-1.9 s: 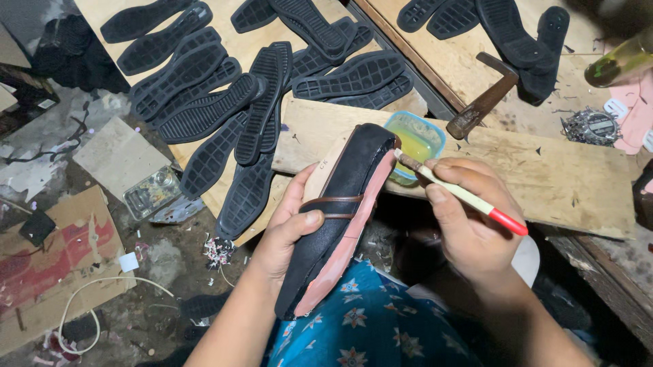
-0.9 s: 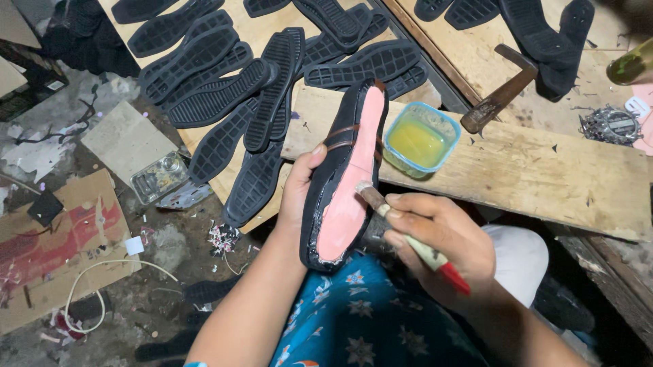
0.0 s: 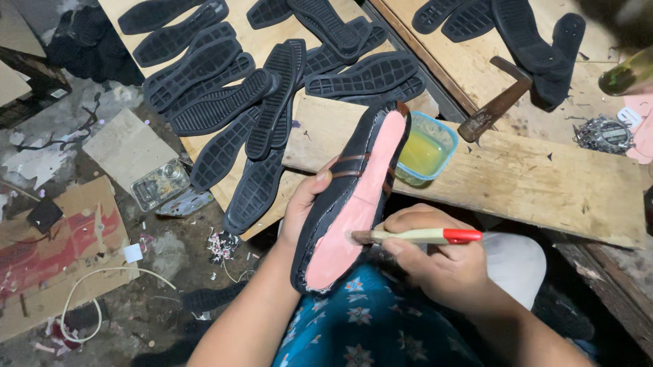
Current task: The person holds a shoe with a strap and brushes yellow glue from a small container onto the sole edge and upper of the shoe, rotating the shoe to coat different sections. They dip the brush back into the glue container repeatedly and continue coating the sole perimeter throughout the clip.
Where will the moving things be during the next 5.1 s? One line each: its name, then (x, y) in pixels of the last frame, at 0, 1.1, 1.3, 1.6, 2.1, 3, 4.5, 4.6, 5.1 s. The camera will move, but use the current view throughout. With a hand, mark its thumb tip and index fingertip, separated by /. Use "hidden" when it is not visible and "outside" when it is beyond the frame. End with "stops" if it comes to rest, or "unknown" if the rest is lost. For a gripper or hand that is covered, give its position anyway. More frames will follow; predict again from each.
black shoe with brown strap and pink underside: (351, 197) (356, 173) (357, 177) (338, 204) (327, 222) (334, 174) (324, 169) (317, 161) (320, 157)
cream glue brush with red tip: (418, 236) (425, 286) (428, 276) (562, 167) (480, 169) (485, 173) (479, 169) (493, 157) (437, 132)
left hand: (330, 172)/(370, 148) (333, 144)/(369, 122) (334, 149)/(374, 133) (311, 177)/(362, 175) (298, 194)/(359, 204) (297, 180)/(324, 158) (310, 240)/(259, 175) (308, 230)/(253, 168) (319, 222)/(266, 167)
right hand: (401, 230)/(402, 215) (403, 291)/(396, 280) (411, 271)/(406, 265) (512, 174)/(528, 155) (469, 174)/(490, 166) (437, 201)/(397, 201) (470, 175)/(506, 156) (487, 161)/(507, 147) (429, 144)/(439, 134)

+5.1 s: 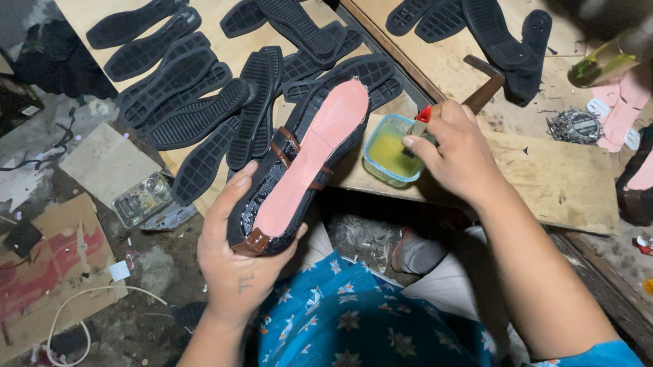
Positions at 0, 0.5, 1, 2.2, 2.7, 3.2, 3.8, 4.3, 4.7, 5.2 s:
black shoe with brown strap and pink underside: (300, 166) (291, 158) (366, 155) (400, 166) (397, 167) (398, 168) (399, 171) (407, 176) stops
cream glue brush with red tip: (416, 133) (436, 145) (530, 198) (468, 289) (456, 299) (464, 292) (457, 299) (471, 287) (458, 295) (456, 300)
left hand: (304, 231)/(246, 180) (298, 219)/(237, 172) (358, 215)/(325, 162) (393, 228)/(379, 185) (387, 227)/(376, 179) (390, 228)/(377, 177) (387, 230)/(375, 174) (392, 236)/(381, 178) stops
right hand: (409, 144)/(419, 135) (430, 154)/(432, 147) (487, 216)/(490, 195) (410, 257)/(432, 241) (404, 268)/(420, 253) (408, 260)/(425, 242) (403, 271)/(413, 250) (411, 253)/(428, 236) (410, 270)/(417, 245) (423, 285)/(414, 253)

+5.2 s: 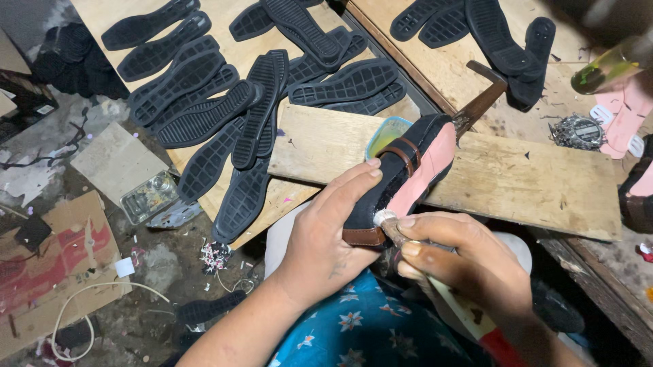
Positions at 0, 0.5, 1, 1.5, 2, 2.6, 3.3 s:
black shoe with brown strap and pink underside: (403, 178) (410, 193) (406, 197) (411, 206) (409, 208) (409, 212) (411, 216)
cream glue brush with red tip: (451, 299) (466, 287) (457, 289) (464, 279) (460, 278) (463, 273) (460, 266)
left hand: (386, 235)/(377, 173) (392, 249)/(382, 179) (385, 250)/(379, 181) (394, 262)/(384, 188) stops
right hand: (420, 284)/(411, 251) (409, 268)/(417, 241) (407, 273)/(409, 246) (413, 259)/(416, 242) (410, 265)/(412, 246) (413, 256)/(416, 243) (409, 251)/(415, 238)

